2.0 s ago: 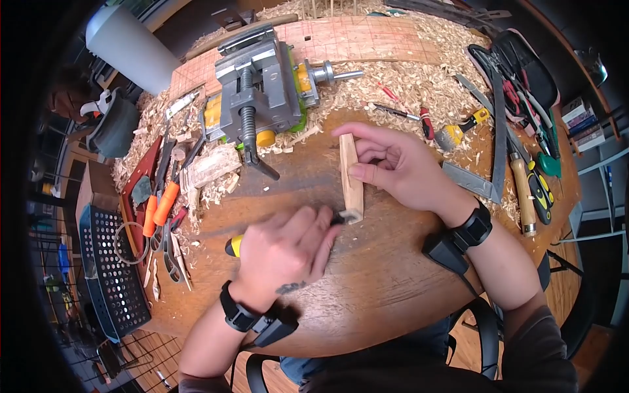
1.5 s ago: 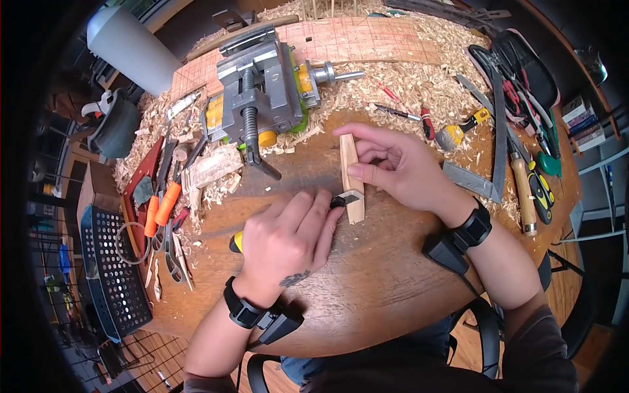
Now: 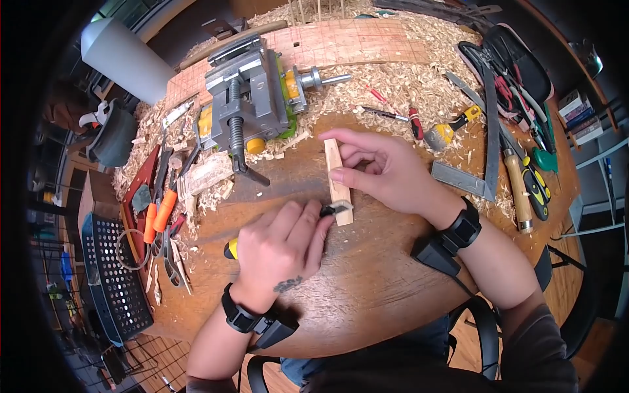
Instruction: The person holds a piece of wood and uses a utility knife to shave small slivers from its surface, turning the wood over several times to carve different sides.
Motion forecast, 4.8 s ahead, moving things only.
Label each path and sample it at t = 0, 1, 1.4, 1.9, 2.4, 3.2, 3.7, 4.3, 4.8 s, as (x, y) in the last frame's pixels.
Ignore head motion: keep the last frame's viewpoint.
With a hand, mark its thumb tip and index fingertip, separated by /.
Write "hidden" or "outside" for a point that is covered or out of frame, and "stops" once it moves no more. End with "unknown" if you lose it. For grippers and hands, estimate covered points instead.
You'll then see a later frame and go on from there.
yellow and black utility knife: (286, 228) (286, 221) (287, 223) (286, 220) (284, 240) (289, 232) (286, 223) (288, 243) (290, 240)
left hand: (324, 220)/(317, 208) (320, 210)/(313, 196) (322, 214)/(317, 199) (320, 209)/(314, 196) (320, 231)/(318, 217) (322, 219)/(315, 205) (325, 210)/(317, 196) (326, 230)/(320, 218) (328, 226)/(323, 213)

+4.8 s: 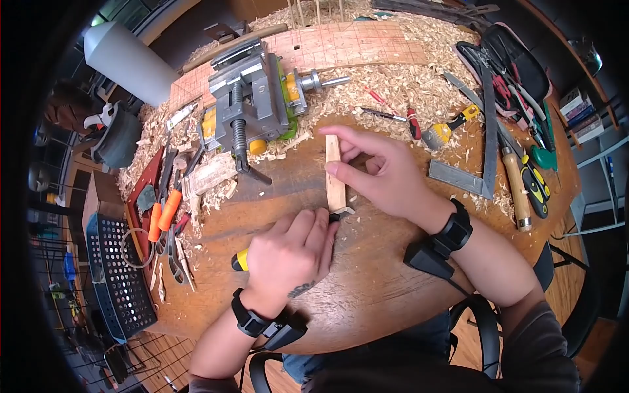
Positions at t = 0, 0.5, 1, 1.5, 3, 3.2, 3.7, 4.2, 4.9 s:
small tapered piece of wood: (335, 174) (334, 175) (335, 175) (339, 166) (328, 188) (332, 191) stops
yellow and black utility knife: (291, 237) (288, 231) (287, 233) (284, 233) (252, 226) (260, 228) (267, 234) (281, 235) (283, 242)
left hand: (328, 224)/(323, 211) (323, 220)/(318, 208) (324, 224)/(318, 212) (322, 225)/(316, 213) (279, 214)/(268, 205) (286, 220)/(279, 207) (300, 230)/(291, 218) (319, 232)/(312, 219) (322, 238)/(316, 222)
right hand: (331, 171)/(320, 132) (331, 172)/(316, 135) (331, 171)/(317, 134) (336, 162)/(326, 125) (335, 178)/(327, 139) (338, 179)/(321, 153) (333, 187)/(321, 168) stops

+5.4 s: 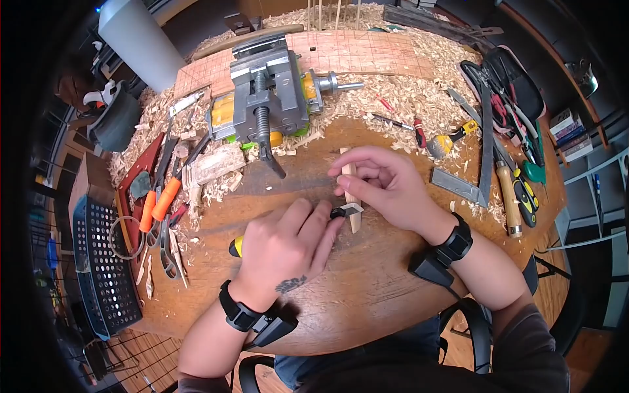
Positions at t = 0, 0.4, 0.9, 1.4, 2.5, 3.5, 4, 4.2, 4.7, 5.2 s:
yellow and black utility knife: (294, 227) (295, 237) (296, 238) (296, 229) (287, 224) (289, 227) (289, 234) (289, 225) (290, 240) (294, 224)
left hand: (334, 221)/(325, 209) (336, 236)/(329, 224) (336, 235)/(331, 221) (336, 227)/(330, 213) (324, 221)/(316, 208) (328, 226)/(323, 214) (329, 231)/(323, 221) (329, 220)/(321, 209) (329, 240)/(324, 228) (332, 223)/(324, 212)
right hand: (343, 183)/(332, 165) (343, 183)/(332, 164) (342, 184)/(331, 165) (342, 184)/(331, 165) (348, 175)/(339, 151) (341, 181)/(331, 150) (342, 180)/(332, 150) (342, 182)/(329, 150) (343, 178)/(331, 143) (342, 176)/(328, 144)

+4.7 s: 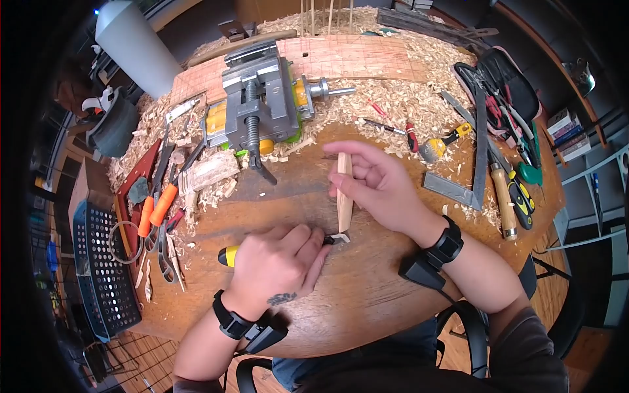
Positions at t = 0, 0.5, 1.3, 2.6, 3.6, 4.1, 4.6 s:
yellow and black utility knife: (282, 246) (286, 230) (285, 229) (285, 244) (287, 229) (285, 227) (288, 237)
left hand: (321, 245)/(315, 234) (323, 228)/(315, 217) (321, 225)/(314, 211) (325, 242)/(319, 232) (325, 227)/(316, 214) (321, 223)/(314, 211) (325, 235)/(321, 222)
right hand: (333, 184)/(321, 150) (333, 182)/(318, 151) (337, 179)/(320, 147) (335, 180)/(320, 149) (343, 167)/(324, 146) (333, 182)/(325, 151) (335, 183)/(326, 148)

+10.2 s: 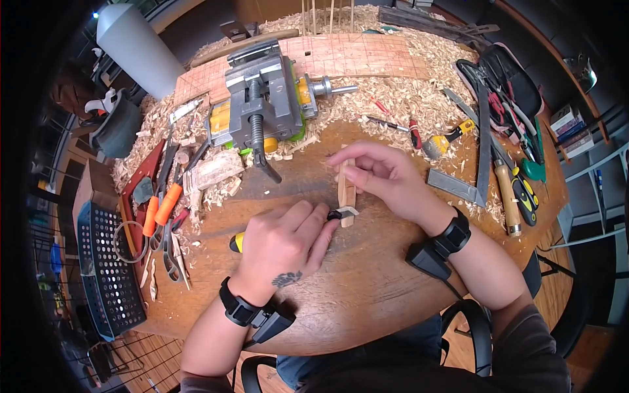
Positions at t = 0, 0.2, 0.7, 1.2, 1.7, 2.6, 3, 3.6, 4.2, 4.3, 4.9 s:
left hand: (329, 225)/(323, 211) (331, 222)/(325, 208) (330, 225)/(324, 210) (331, 237)/(324, 228) (330, 224)/(321, 216) (331, 223)/(323, 212) (330, 231)/(323, 221) (328, 221)/(321, 210) (328, 222)/(320, 210) (327, 224)/(320, 213) (330, 229)/(323, 219)
right hand: (343, 175)/(329, 158) (341, 178)/(333, 167) (342, 177)/(332, 166) (343, 174)/(338, 166) (344, 170)/(333, 160) (344, 175)/(329, 171) stops

